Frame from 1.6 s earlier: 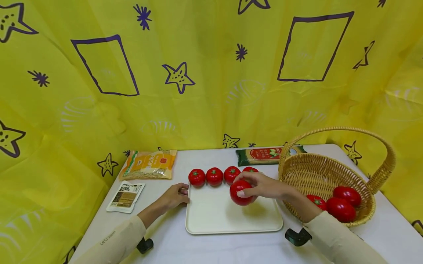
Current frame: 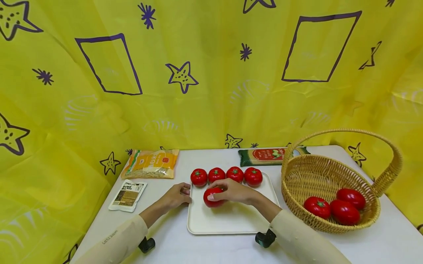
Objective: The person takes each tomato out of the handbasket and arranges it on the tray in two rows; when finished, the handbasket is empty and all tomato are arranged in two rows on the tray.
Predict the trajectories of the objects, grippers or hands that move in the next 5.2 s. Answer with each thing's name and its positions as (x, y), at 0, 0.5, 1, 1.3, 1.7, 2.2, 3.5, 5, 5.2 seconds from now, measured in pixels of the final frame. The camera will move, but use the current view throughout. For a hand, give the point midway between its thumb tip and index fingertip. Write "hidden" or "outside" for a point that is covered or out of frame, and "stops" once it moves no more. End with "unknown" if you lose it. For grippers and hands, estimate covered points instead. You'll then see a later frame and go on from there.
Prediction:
red tomato: (213, 197) (211, 197) (207, 196) (202, 197) stops
right hand: (211, 195) (208, 196) (204, 196) (201, 198) (200, 197) (200, 197) (237, 204) (312, 193) (312, 196)

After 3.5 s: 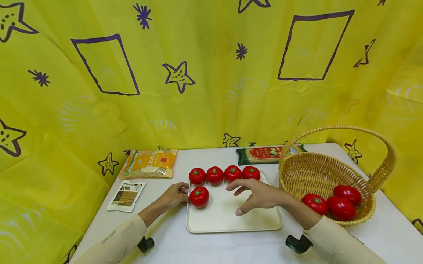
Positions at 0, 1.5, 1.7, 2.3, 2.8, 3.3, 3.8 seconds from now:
red tomato: (315, 204) (315, 204) (315, 204) (313, 204) (312, 205) (311, 202) (306, 189)
right hand: (235, 202) (309, 190) (309, 193) (311, 201) (312, 204) (311, 202) (307, 187)

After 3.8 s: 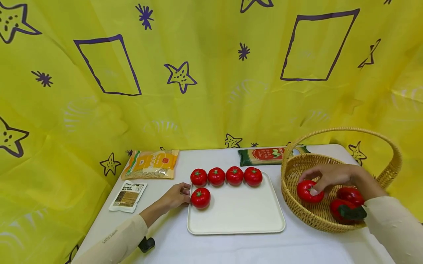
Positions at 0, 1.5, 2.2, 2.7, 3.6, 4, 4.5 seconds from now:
red tomato: (309, 191) (288, 195) (264, 197) (249, 195) (228, 196) (224, 197) (222, 197)
right hand: (310, 189) (287, 190) (262, 194) (249, 197) (228, 198) (223, 199) (224, 198)

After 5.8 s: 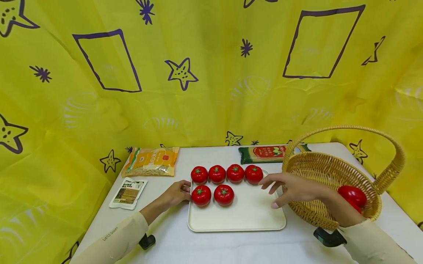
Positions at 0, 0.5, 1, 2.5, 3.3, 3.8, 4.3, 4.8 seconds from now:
red tomato: (352, 194) (352, 194) (352, 194) (337, 186) (330, 182) (323, 174) (319, 174) (310, 184)
right hand: (269, 196) (319, 182) (339, 176) (336, 181) (330, 178) (323, 170) (319, 170) (310, 179)

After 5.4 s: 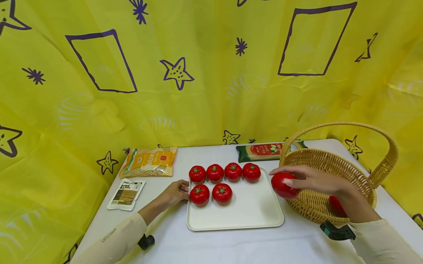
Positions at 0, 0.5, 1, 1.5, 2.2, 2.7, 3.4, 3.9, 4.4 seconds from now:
red tomato: (286, 185) (268, 184) (256, 185) (249, 188) (246, 189) (245, 191) stops
right hand: (282, 179) (265, 182) (252, 183) (245, 186) (243, 189) (242, 191) (241, 192) (242, 192) (253, 191)

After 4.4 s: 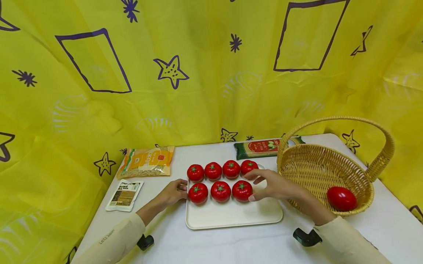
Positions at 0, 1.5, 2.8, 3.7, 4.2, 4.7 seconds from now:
red tomato: (341, 199) (341, 199) (336, 196) (309, 181) (302, 180) (299, 178)
right hand: (251, 188) (332, 180) (331, 189) (309, 172) (303, 171) (300, 168)

